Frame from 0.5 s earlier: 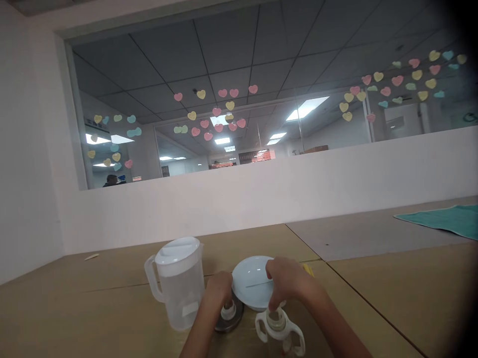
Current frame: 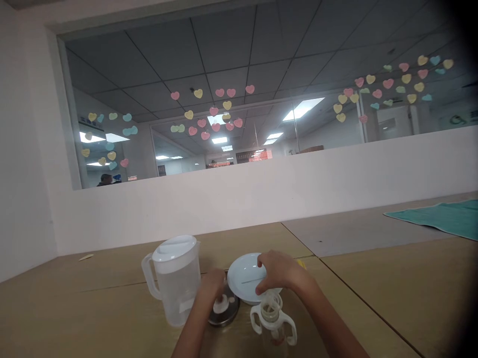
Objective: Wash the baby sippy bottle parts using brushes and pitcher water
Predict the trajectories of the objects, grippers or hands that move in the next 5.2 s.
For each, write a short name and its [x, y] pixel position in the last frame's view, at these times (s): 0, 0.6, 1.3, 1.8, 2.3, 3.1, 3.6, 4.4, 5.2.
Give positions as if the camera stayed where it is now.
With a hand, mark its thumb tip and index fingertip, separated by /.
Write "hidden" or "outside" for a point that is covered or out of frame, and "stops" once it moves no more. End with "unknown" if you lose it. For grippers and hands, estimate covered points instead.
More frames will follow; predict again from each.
clear baby bottle with white handles: [273, 328] [273, 328] [273, 328] [273, 328] [270, 325] [267, 322] [267, 323] [266, 321] [263, 320]
white screw collar ring: [234, 280] [248, 241] [252, 253] [279, 260] [274, 300] [267, 304] [266, 305] [271, 305] [262, 303]
clear silicone nipple: hidden hidden hidden [280, 253] [276, 293] [268, 298] [266, 296] [268, 298] [262, 295]
right hand: [260, 296]/[259, 267] [247, 245]/[235, 224] [248, 248]/[239, 229] [269, 260]/[272, 251] [267, 293]/[270, 292] [268, 304]/[261, 278] [283, 304]/[277, 287] [270, 312]/[269, 289] [266, 305]/[261, 278]

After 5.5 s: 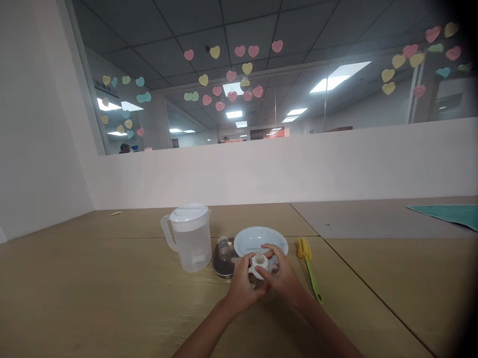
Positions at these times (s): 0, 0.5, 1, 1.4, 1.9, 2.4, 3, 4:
clear dome bottle cap: [223, 246] [225, 246] [225, 246] [226, 247] [256, 258] [262, 260] [266, 259] [267, 258]
left hand: [268, 285]/[259, 256] [232, 251]/[231, 246] [233, 259]/[229, 258] [227, 256]/[229, 249] [252, 270]/[252, 261] [257, 271]/[260, 252] [261, 273]/[262, 251] [261, 274]/[259, 251]

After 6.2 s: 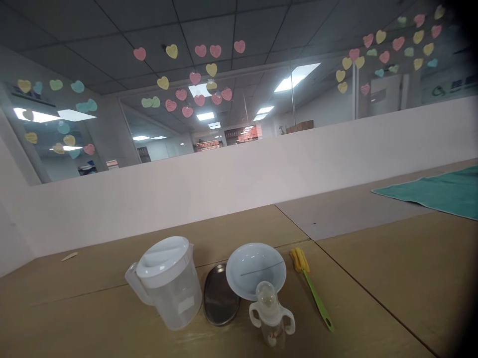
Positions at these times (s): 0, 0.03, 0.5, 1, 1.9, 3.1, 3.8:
clear dome bottle cap: [266, 293] [266, 293] [266, 293] [266, 293] [270, 293] [277, 279] hidden

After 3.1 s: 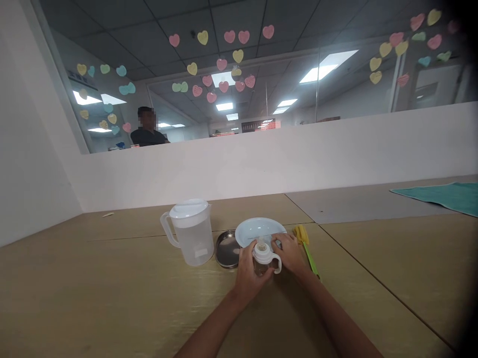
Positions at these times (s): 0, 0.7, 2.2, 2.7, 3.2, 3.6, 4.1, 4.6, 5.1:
white screw collar ring: [262, 252] [260, 252] [276, 226] [283, 224] [275, 231] [277, 236] [272, 235] [262, 247] [266, 258]
clear silicone nipple: [261, 245] [260, 244] [282, 225] [286, 223] [278, 231] [281, 237] [276, 233] [265, 242] [269, 239]
left hand: [271, 268]/[257, 242] [272, 269]/[255, 238] [274, 271]/[257, 239] [274, 272]/[258, 240] [275, 273]/[259, 241] [274, 272]/[259, 241] [273, 271]/[258, 239] [267, 261]/[256, 238] [273, 269]/[267, 246]
right hand: [274, 239]/[272, 243] [263, 251]/[258, 247] [281, 230]/[282, 220] [282, 225]/[291, 220] [272, 235]/[274, 227] [272, 236]/[275, 230] [273, 231]/[271, 228] [263, 241]/[260, 239] [266, 237]/[266, 247]

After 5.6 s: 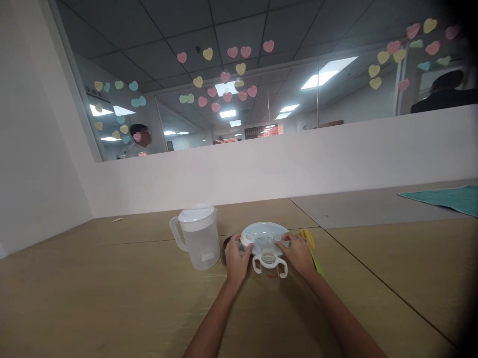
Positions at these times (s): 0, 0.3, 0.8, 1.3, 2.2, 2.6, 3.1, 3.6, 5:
white screw collar ring: [247, 240] [253, 247] [259, 246] stops
translucent pitcher with white lid: [199, 237] [199, 237] [199, 234] [201, 235] [225, 228] [223, 228] [226, 222] [241, 233] [198, 233]
left hand: [249, 243]/[242, 234] [253, 247]/[250, 243] [214, 236]/[186, 234] [214, 238]/[187, 236] [228, 242]/[217, 226] [227, 242]/[217, 225] [232, 242]/[205, 225] [236, 248]/[219, 229] [213, 237]/[184, 237]
right hand: [277, 241]/[282, 239] [278, 242]/[281, 248] [285, 238]/[282, 252] [273, 248]/[276, 262] [276, 248]/[278, 262] [277, 248]/[279, 262] [277, 248]/[279, 261] [277, 248]/[279, 262] [307, 242]/[311, 241]

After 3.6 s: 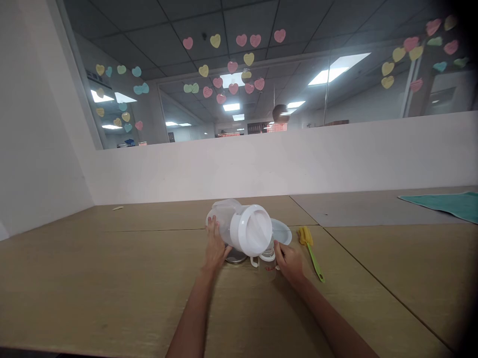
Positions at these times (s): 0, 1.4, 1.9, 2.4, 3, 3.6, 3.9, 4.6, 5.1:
weighted straw with round top: hidden hidden hidden hidden [249, 234] [242, 229] [243, 230] [241, 226] [232, 225]
translucent pitcher with white lid: [240, 227] [198, 224] stops
yellow sponge brush with green handle: [311, 252] [308, 244] [313, 245] [313, 241] [312, 236] [293, 224] [276, 228] [283, 225] [268, 235]
left hand: [235, 241]/[219, 221] [212, 229]/[184, 228] [228, 224]/[216, 214] [266, 247]/[267, 247] [253, 234]/[246, 221] [245, 228]/[240, 226] [247, 231]/[244, 231] [246, 230]/[236, 232] [236, 226]/[228, 231]
right hand: [276, 243]/[277, 256] [305, 239]/[308, 238] [310, 246]/[314, 238] unknown

